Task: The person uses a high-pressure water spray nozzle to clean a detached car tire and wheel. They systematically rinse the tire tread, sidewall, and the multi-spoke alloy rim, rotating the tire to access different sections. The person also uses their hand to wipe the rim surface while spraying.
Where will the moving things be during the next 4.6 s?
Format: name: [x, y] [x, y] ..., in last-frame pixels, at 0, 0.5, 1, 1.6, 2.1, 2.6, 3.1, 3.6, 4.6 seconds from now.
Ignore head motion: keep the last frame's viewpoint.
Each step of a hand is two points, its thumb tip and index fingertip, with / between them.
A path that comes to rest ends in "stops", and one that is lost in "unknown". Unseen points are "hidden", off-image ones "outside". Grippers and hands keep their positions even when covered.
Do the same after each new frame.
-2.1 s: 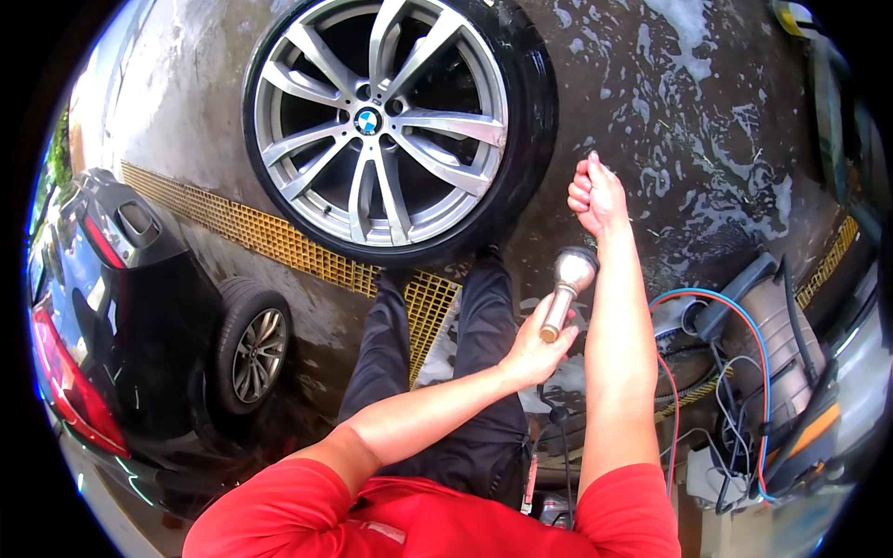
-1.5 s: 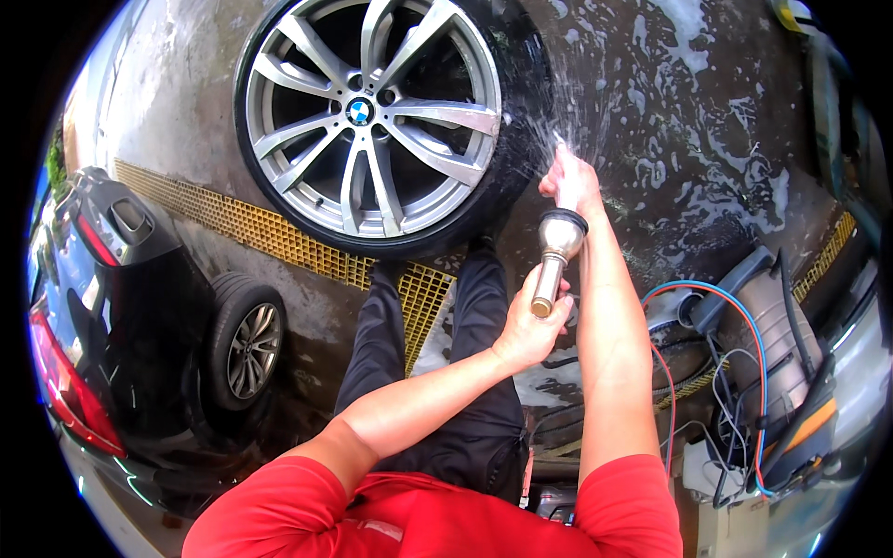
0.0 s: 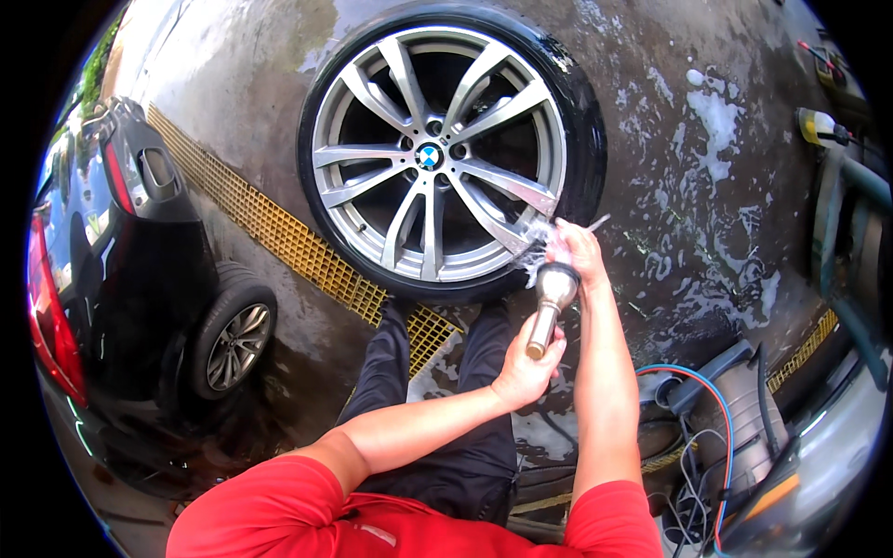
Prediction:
metal water spray nozzle: [550, 304] [541, 198] [531, 175] [606, 205] [583, 200] [586, 203] [586, 148] [612, 111] [620, 250]
left hand: [562, 343]/[558, 323] [568, 245]/[530, 204] [515, 51]/[501, 25] [501, 14]/[460, 0] [497, 16]/[458, 2] [496, 15]/[458, 2] [503, 19]/[462, 4] [508, 19]/[467, 6] [500, 13]/[460, 1]
right hand: [560, 225]/[557, 235] [516, 261]/[538, 220] [527, 244]/[534, 202] [573, 245]/[597, 218] [559, 231]/[578, 219] [565, 237]/[580, 222] [564, 190]/[565, 177] [604, 153]/[595, 141] [589, 281]/[613, 272]

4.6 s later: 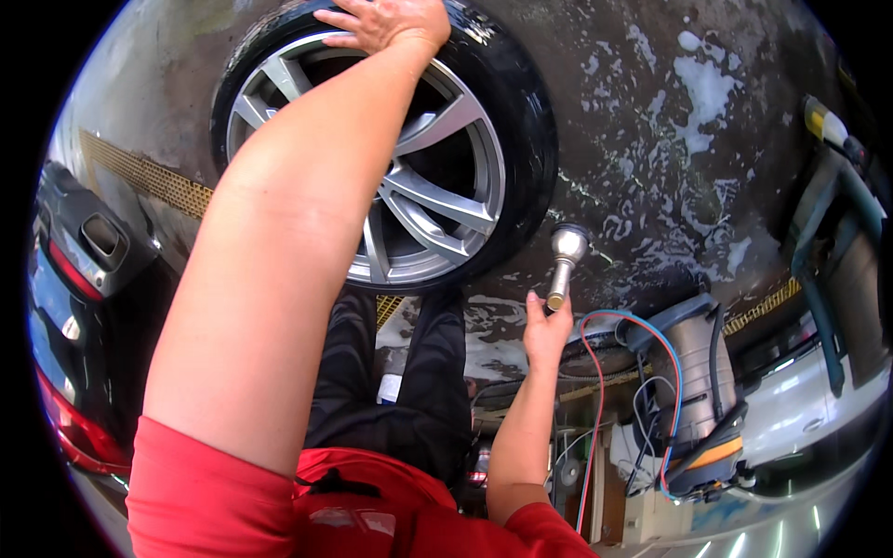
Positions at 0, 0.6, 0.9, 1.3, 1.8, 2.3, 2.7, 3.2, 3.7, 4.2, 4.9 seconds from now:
metal water spray nozzle: [565, 261] [377, 287] [341, 307] [364, 307] [373, 304] stops
right hand: [529, 296]/[557, 280] [391, 330]/[398, 294] [367, 333]/[365, 316] [381, 337]/[383, 326] [386, 326]/[392, 312] stops

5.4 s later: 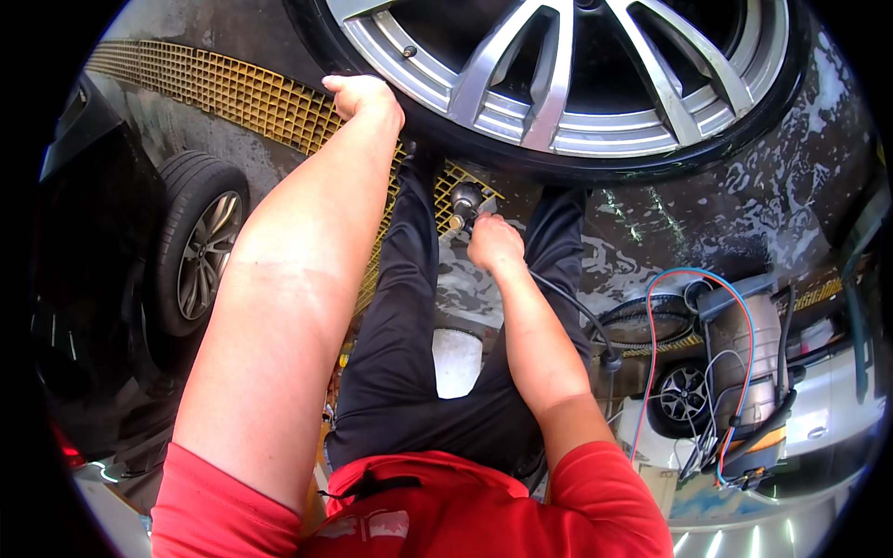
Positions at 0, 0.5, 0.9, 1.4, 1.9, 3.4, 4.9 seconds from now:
metal water spray nozzle: [465, 204] [464, 204] [464, 204] [467, 208] [443, 202] [489, 172] [494, 173]
right hand: [482, 243]/[491, 223] [481, 242]/[490, 223] [481, 242]/[491, 223] [487, 248]/[494, 228] [461, 246]/[469, 224] [520, 206]/[518, 192] [525, 203]/[523, 194]

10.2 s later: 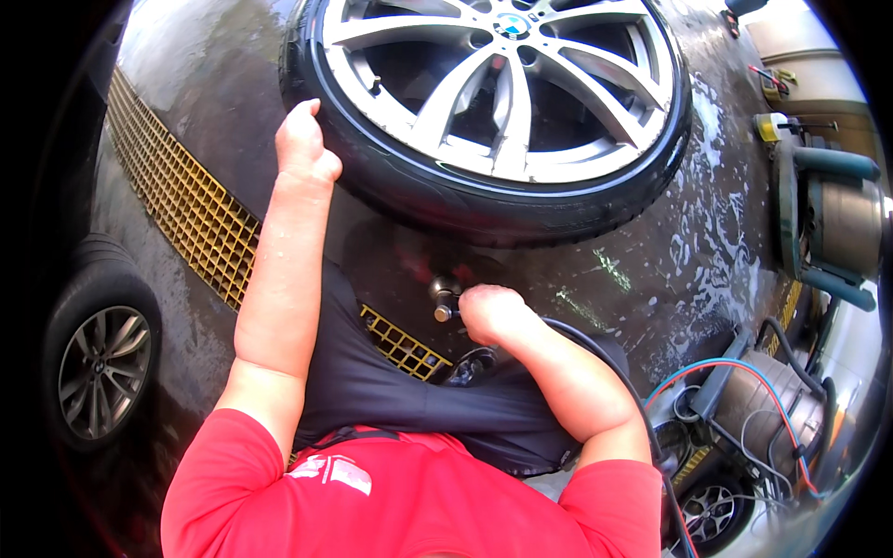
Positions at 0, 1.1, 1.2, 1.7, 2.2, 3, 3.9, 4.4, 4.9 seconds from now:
left hand: [318, 97]/[336, 91] [335, 103]/[341, 109] [335, 104]/[338, 111] [334, 103]/[334, 113] [327, 100]/[339, 100] [336, 95]/[350, 95] [325, 96]/[342, 92] stops

